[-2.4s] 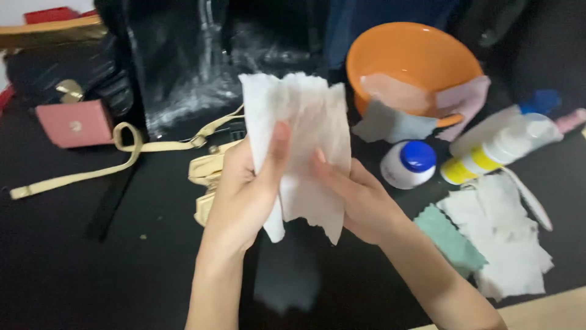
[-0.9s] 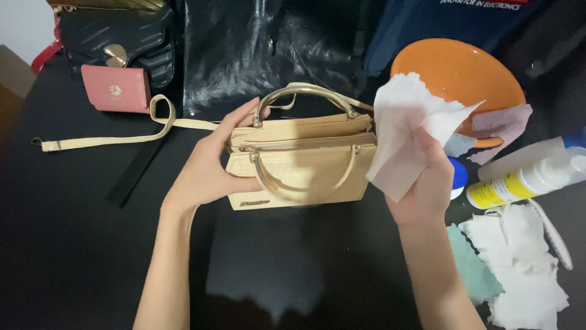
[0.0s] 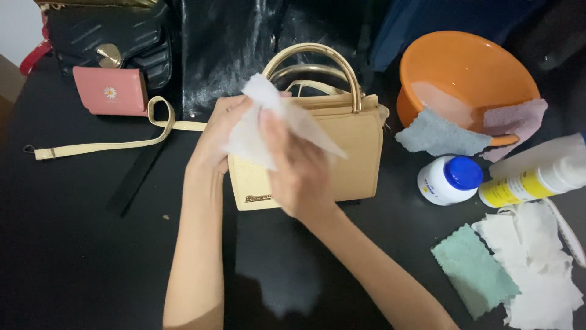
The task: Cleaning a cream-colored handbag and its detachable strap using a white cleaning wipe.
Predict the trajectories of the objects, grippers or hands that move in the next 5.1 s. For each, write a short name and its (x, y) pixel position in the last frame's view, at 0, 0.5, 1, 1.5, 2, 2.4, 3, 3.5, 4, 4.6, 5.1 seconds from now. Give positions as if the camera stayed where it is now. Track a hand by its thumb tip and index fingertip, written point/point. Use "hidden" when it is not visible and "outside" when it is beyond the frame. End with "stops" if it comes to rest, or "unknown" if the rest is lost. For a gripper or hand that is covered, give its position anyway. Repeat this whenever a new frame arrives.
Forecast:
cream handbag with gold handles: (331, 158) (291, 161) (302, 159) (298, 165) (295, 169) (308, 159) (309, 172) (307, 159) (310, 166) (306, 169) (308, 158)
white cleaning wipe: (270, 124) (323, 115) (332, 124) (284, 129) (294, 134) (453, 41) (256, 115) (330, 110) (260, 118) (252, 121) (338, 106)
left hand: (269, 84)/(280, 93) (261, 98)/(273, 111) (274, 84)/(283, 103) (236, 75)/(286, 93) (234, 71)/(283, 82) (282, 142)/(279, 59) (229, 94)/(271, 71) (211, 77)/(291, 78) (193, 85)/(275, 93) (198, 80)/(286, 81) (205, 75)/(289, 81)
right hand: (271, 148)/(264, 115) (309, 156)/(304, 112) (337, 144)/(321, 124) (286, 142)/(280, 133) (297, 153)/(277, 137) (448, 47)/(434, 66) (291, 129)/(249, 133) (357, 134)/(326, 124) (299, 129)/(256, 134) (285, 138)/(254, 135) (379, 119)/(342, 120)

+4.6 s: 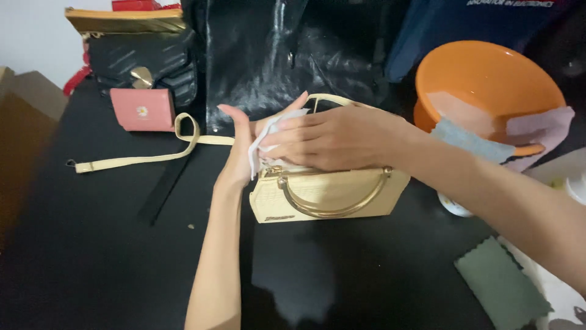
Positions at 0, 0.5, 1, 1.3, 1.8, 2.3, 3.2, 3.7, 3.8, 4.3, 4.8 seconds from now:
cream handbag with gold handles: (326, 185) (327, 175) (332, 182) (330, 177) (308, 197) (328, 174) (320, 178) (330, 179) (331, 173) (329, 173) (333, 153)
white cleaning wipe: (273, 139) (356, 123) (297, 136) (360, 116) (294, 148) (349, 147) (407, 132) (327, 151) (359, 148) (368, 139) (253, 185)
left hand: (223, 103)/(305, 99) (231, 100)/(308, 100) (223, 104)/(308, 115) (229, 98)/(314, 99) (279, 113)/(306, 97) (262, 106)/(303, 95) (254, 104)/(300, 84) (254, 105)/(299, 84) (261, 105)/(302, 86) (262, 106)/(295, 87) (258, 103)/(294, 87)
right hand: (304, 154)/(274, 153) (397, 134)/(361, 136) (333, 156)/(322, 148) (417, 146)/(388, 147) (298, 162)/(303, 185) (348, 141)/(395, 180) (330, 148)/(349, 175) (335, 153)/(365, 173) (352, 143)/(399, 173) (395, 138)/(419, 169) (249, 192)/(297, 210)

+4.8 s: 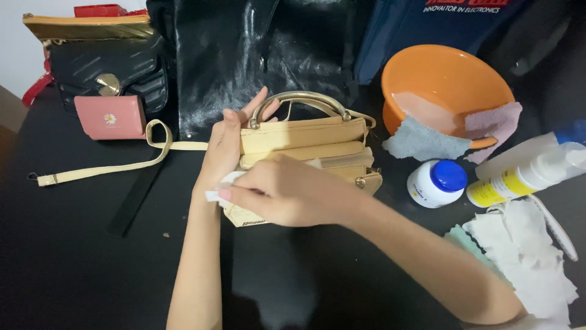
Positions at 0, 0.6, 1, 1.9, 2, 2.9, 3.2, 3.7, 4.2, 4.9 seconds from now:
cream handbag with gold handles: (306, 154) (305, 173) (294, 171) (299, 176) (303, 173) (304, 172) (302, 175) (305, 183) (307, 182) (168, 130)
white cleaning wipe: (227, 188) (353, 172) (306, 176) (319, 170) (349, 169) (390, 168) (429, 145) (408, 182) (387, 213) (346, 188)
left hand: (229, 108)/(267, 92) (231, 111)/(265, 92) (231, 112)/(264, 91) (222, 110)/(265, 90) (228, 111)/(264, 91) (229, 112)/(265, 92) (238, 200)/(259, 99) (277, 205)/(243, 91) (261, 132)/(273, 130) (74, 121)/(40, 121)
right hand: (223, 196)/(272, 211) (369, 174)/(371, 195) (286, 196)/(342, 208) (352, 160)/(307, 177) (382, 164)/(337, 172) (391, 153)/(351, 174) (456, 128)/(432, 103) (440, 164)/(421, 135) (421, 184)/(397, 172) (331, 167)/(325, 154)

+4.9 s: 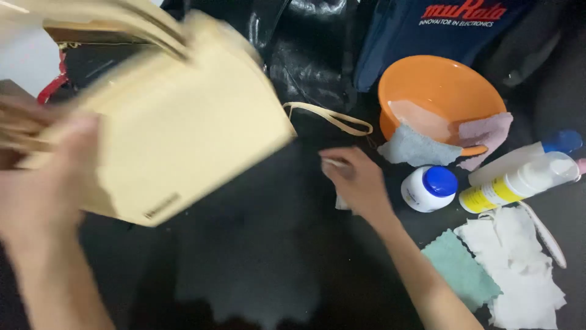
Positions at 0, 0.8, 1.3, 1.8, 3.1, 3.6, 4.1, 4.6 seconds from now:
cream handbag with gold handles: (174, 128) (230, 102) (285, 131) (276, 110) (276, 150) (280, 138) (276, 97) (273, 99)
cream detachable strap: (328, 116) (242, 220) (254, 248) stops
white cleaning wipe: (341, 188) (347, 212) (361, 254) stops
left hand: (88, 118)/(58, 117) (196, 78)/(160, 72) (271, 115)/(243, 104) (260, 91)/(233, 72) (227, 89)/(215, 95) (244, 140)/(221, 109) (237, 85)/(222, 89) (208, 100)/(204, 90)
right hand: (326, 167)/(321, 155) (305, 218)/(290, 214) (317, 254)/(300, 250) (313, 252)/(299, 243) (310, 248)/(299, 246) (309, 251)/(298, 247) (309, 254)/(298, 247) (310, 256)/(297, 244)

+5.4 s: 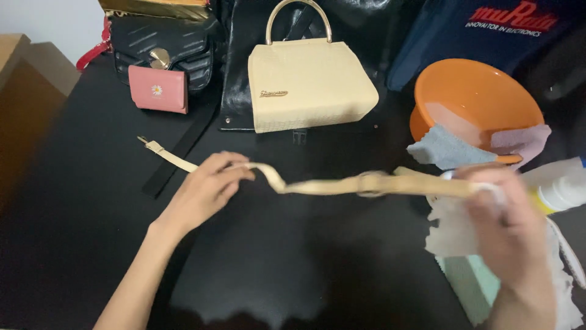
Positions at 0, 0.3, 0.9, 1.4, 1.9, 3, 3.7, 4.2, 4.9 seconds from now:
cream detachable strap: (339, 186) (323, 144) (321, 166) (329, 154) (342, 175) (382, 154) (404, 187) (415, 155) (421, 180)
white cleaning wipe: (456, 215) (467, 204) (385, 210) (363, 211) (383, 213) (424, 158) (407, 215) (396, 193) (353, 199)
left hand: (233, 182)/(251, 177) (171, 118)/(173, 109) (259, 145)/(269, 124) (322, 212)/(308, 142) (303, 195)/(314, 168) (339, 188)/(344, 185) (300, 249)/(298, 231) (309, 245)/(310, 221) (284, 220)/(289, 215)
right hand: (474, 191)/(463, 183) (459, 180)/(458, 176) (364, 178)/(362, 175) (379, 156)/(352, 163) (357, 224)/(370, 213) (447, 114)/(424, 117) (413, 163)/(400, 170) (402, 180)/(401, 173) (339, 226)/(320, 211)

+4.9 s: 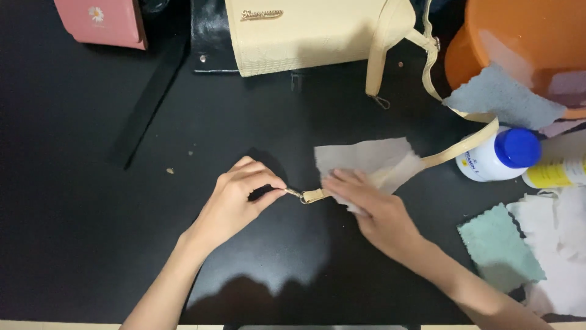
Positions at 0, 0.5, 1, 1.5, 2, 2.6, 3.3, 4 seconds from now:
cream detachable strap: (462, 147) (456, 146) (452, 147) (457, 147) (454, 152) (450, 148) (444, 156) (445, 162)
white cleaning wipe: (366, 167) (333, 173) (319, 167) (324, 163) (324, 156) (331, 162) (307, 167) (320, 179)
left hand: (280, 193)/(286, 189) (274, 195)/(278, 190) (274, 193)/(276, 191) (276, 192)/(277, 193) (267, 189)/(267, 183) (284, 191)/(281, 183) (278, 189)/(278, 187) (277, 176)/(275, 178)
right hand: (347, 200)/(324, 182) (316, 223)/(295, 207) (309, 211)/(283, 191) (325, 203)/(293, 196) (322, 209)/(294, 190) (333, 201)/(307, 181) (293, 200)/(280, 195) (310, 193)/(309, 189)

